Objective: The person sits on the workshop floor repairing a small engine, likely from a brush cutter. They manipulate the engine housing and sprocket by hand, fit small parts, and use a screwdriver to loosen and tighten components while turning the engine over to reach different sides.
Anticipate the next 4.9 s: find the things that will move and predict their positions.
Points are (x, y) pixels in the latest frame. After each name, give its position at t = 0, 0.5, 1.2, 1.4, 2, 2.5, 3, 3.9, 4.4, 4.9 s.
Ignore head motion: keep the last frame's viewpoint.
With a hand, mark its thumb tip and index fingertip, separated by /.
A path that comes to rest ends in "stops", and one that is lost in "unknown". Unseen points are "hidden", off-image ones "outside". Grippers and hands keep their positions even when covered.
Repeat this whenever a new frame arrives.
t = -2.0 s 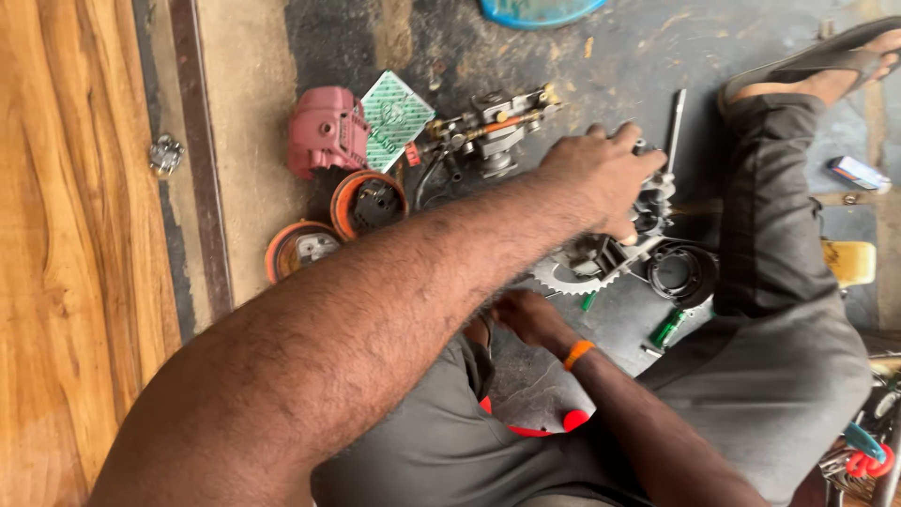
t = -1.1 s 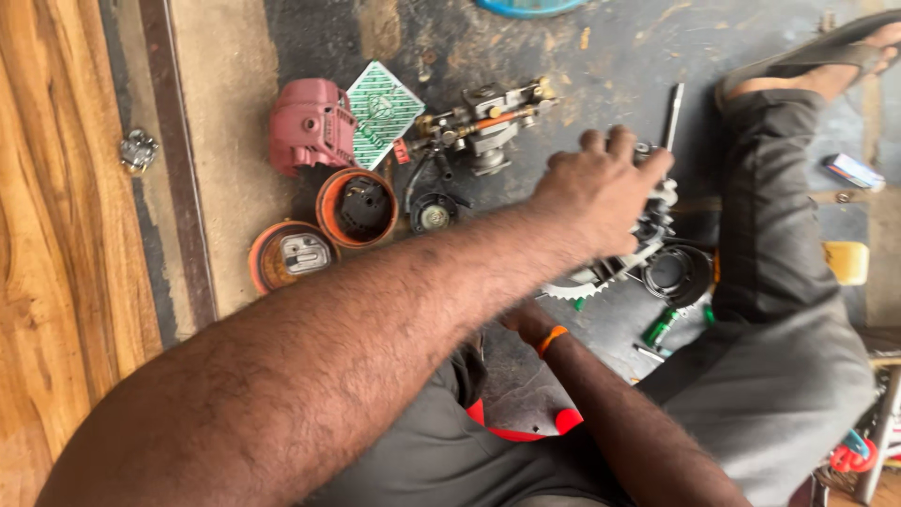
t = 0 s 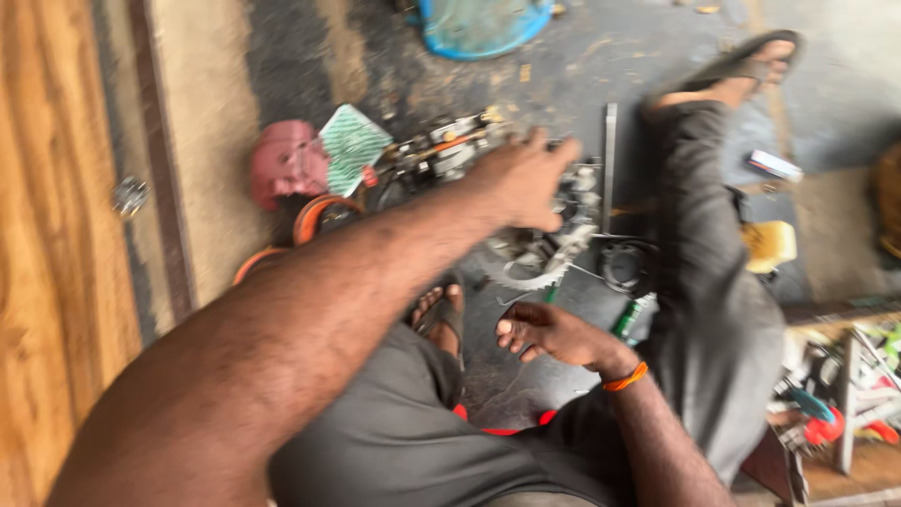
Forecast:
small grey metal engine block with toothed wheel: (542, 232) (532, 239) (515, 242) (512, 242) (505, 254) (504, 256) (506, 253) (503, 254) (518, 256) (517, 259)
left hand: (543, 227)/(566, 149) (518, 238)/(533, 166) (515, 244)/(526, 173) (513, 239)/(526, 175) (517, 251)/(528, 191) (517, 250)/(526, 192) (522, 251)/(530, 194) (500, 228)/(503, 192) (533, 181)/(517, 186) (538, 182)/(522, 191)
right hand: (504, 324)/(500, 336) (583, 261)/(567, 264) (555, 239)/(575, 222) (522, 230)/(554, 212) (525, 255)/(529, 232) (529, 256)/(528, 232) (523, 244)/(542, 235) (513, 263)/(535, 232) (518, 256)/(527, 241) (525, 262)/(529, 242)

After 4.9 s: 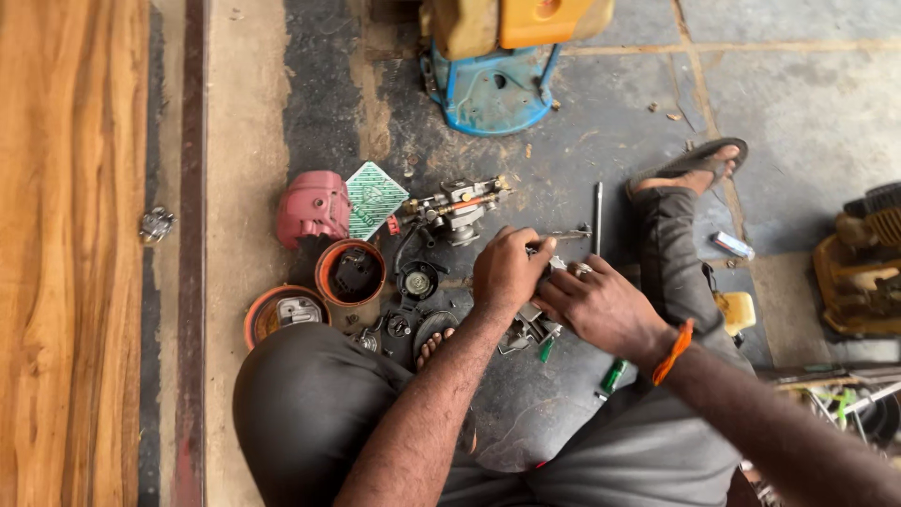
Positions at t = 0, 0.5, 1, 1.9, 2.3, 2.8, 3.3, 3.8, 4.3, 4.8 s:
small grey metal engine block with toothed wheel: (532, 307) (530, 308) (541, 300) (539, 297) (548, 301) (547, 298) (546, 298) (561, 298) (553, 297) (555, 290)
screwdriver with green handle and yellow-sleeved shaft: hidden hidden hidden (691, 379) (691, 379) (691, 379) (691, 379) (668, 373) (646, 368) (695, 420)
pliers with pink handles: hidden hidden hidden (659, 385) (659, 385) (659, 385) (672, 382) (688, 400) stops
left hand: (551, 242)/(536, 249) (553, 243)/(536, 249) (568, 252)/(536, 245) (529, 293)/(511, 240) (539, 301)/(526, 241) (542, 300)/(527, 243) (543, 288)/(518, 233) (540, 269)/(538, 242) (536, 257)/(530, 240) (558, 240)/(540, 235)
right hand: (543, 309)/(546, 292) (546, 309)/(552, 291) (720, 376)/(726, 374) (638, 443)/(642, 451) (627, 440)/(646, 434) (652, 409)/(665, 418) (648, 404)/(688, 399) (615, 365)/(636, 353) (640, 374)/(629, 368) (694, 446)/(678, 439)

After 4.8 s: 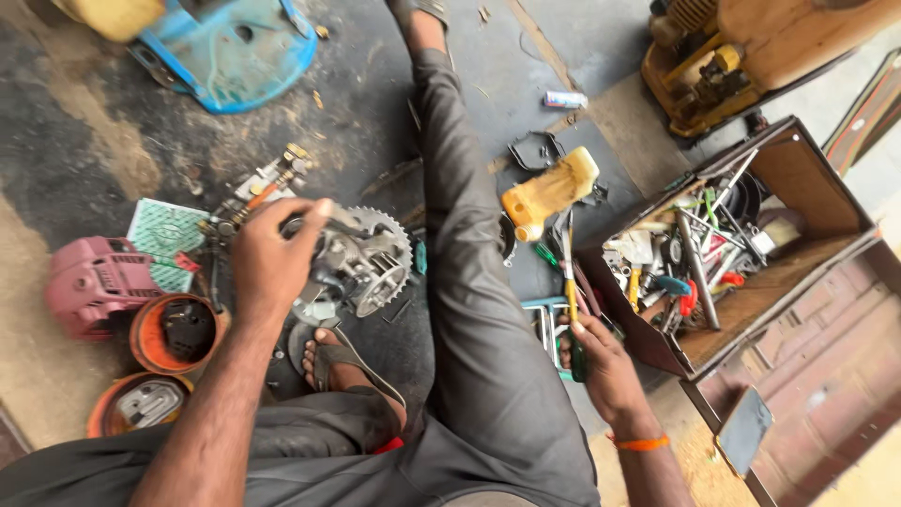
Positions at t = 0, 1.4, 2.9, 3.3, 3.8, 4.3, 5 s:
small grey metal engine block with toothed wheel: (349, 262) (333, 265) (333, 265) (333, 265) (366, 260) stops
screwdriver with green handle and yellow-sleeved shaft: (572, 300) (586, 247) (463, 402) (437, 318) (430, 297) (412, 260) (407, 233)
left hand: (327, 205)/(315, 207) (468, 411)/(446, 403) (396, 455)/(387, 442) (393, 343)/(383, 331) (335, 195)/(333, 204) (336, 189)/(337, 217) (336, 191)/(339, 212)
right hand: (578, 325)/(565, 324) (565, 279)/(549, 277) (511, 400)/(482, 374) (475, 324)/(453, 303) (440, 315)/(428, 296) (437, 271)/(413, 254) (402, 245)/(398, 227)

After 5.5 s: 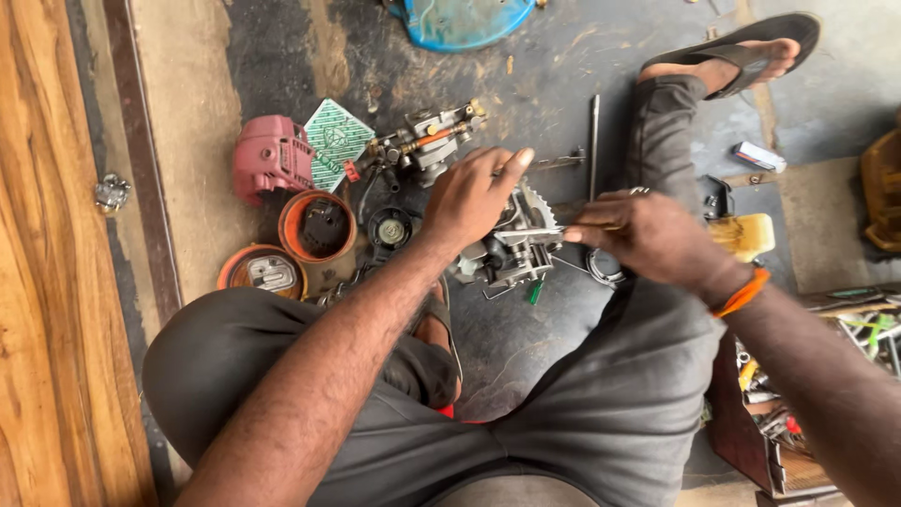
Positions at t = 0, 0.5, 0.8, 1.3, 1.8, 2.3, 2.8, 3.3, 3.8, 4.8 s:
screwdriver with green handle and yellow-sleeved shaft: (598, 228) (583, 257) (575, 282) (551, 281) (547, 280) (547, 267) (564, 275) (559, 274) (552, 268) (570, 239)
left hand: (524, 155)/(510, 178) (522, 162)/(508, 177) (524, 163)/(510, 180) (527, 163)/(511, 183) (526, 162)/(509, 184) (527, 161)/(510, 180) (528, 161)/(510, 179) (526, 163)/(511, 183) (524, 161)/(507, 179) (533, 171)/(519, 188)
right hand: (570, 242)/(572, 225) (579, 263)/(606, 267) (567, 291)/(597, 301) (542, 285)/(567, 292) (533, 285)/(549, 279) (524, 274)/(546, 266) (551, 280)/(574, 280) (549, 281)/(568, 276) (540, 269)/(557, 269) (557, 258)/(589, 246)

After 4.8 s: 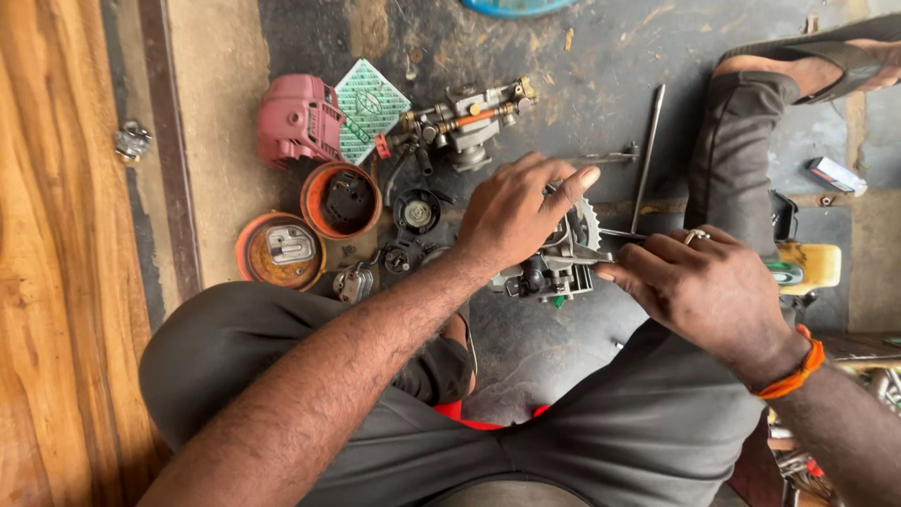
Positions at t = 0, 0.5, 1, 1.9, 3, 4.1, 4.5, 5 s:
small grey metal engine block with toothed wheel: (549, 253) (551, 252) (547, 253) (551, 251) (548, 241) (541, 255) (581, 258) (572, 241)
screwdriver with green handle and yellow-sleeved shaft: (619, 265) (594, 264) (621, 267) (610, 256) (544, 284) (595, 293) (677, 227) (698, 286)
left hand: (589, 182)/(567, 194) (595, 178)/(569, 189) (595, 180)/(568, 199) (586, 174)/(552, 198) (604, 198)/(565, 194) (609, 206)/(559, 177) (602, 263)/(569, 161) (614, 224)/(569, 151)
right hand: (602, 285)/(641, 276) (579, 274)/(620, 272) (604, 278)/(648, 272) (584, 278)/(628, 262) (521, 282)/(553, 276) (565, 286)/(578, 256) (637, 209)/(638, 191) (692, 315)/(677, 307)

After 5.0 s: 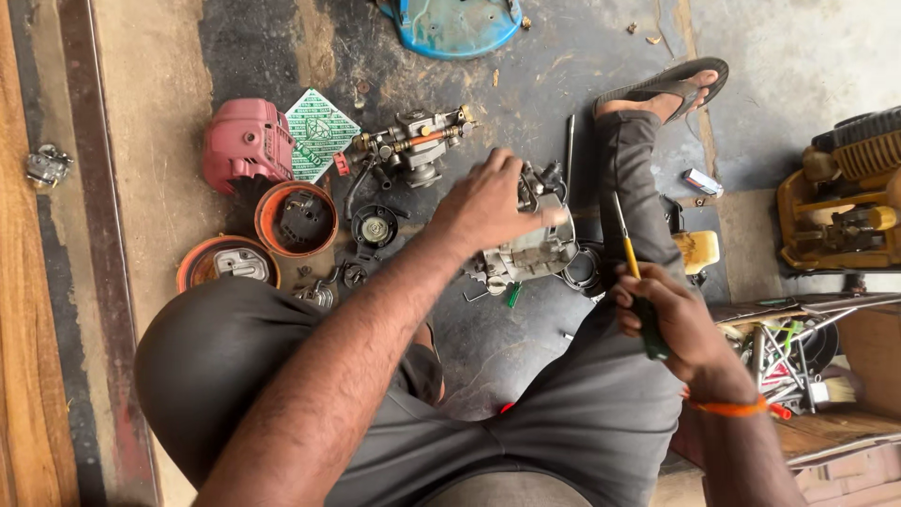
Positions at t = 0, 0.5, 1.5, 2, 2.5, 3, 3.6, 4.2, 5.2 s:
small grey metal engine block with toothed wheel: (527, 232) (532, 233) (536, 230) (540, 233) (540, 231) (539, 237) (531, 242) (524, 239) (489, 224)
screwdriver with green handle and yellow-sleeved shaft: (631, 258) (602, 261) (584, 253) (582, 255) (576, 252) (566, 251) (555, 253) (606, 252) hidden
left hand: (561, 212)/(516, 158) (547, 177)/(543, 172) (543, 177)/(548, 168) (545, 167)/(538, 180) (548, 167)/(538, 180) (538, 180)/(539, 173) (531, 174)/(522, 172) (561, 215)/(519, 160) (373, 234)/(384, 252)
right hand: (630, 282)/(617, 278) (614, 301)/(618, 263) (591, 292)/(600, 257) (582, 298)/(593, 262) (575, 294)/(594, 254) (563, 296)/(575, 255) (539, 285)/(561, 244) (589, 268)/(585, 268) (540, 252)/(541, 257)

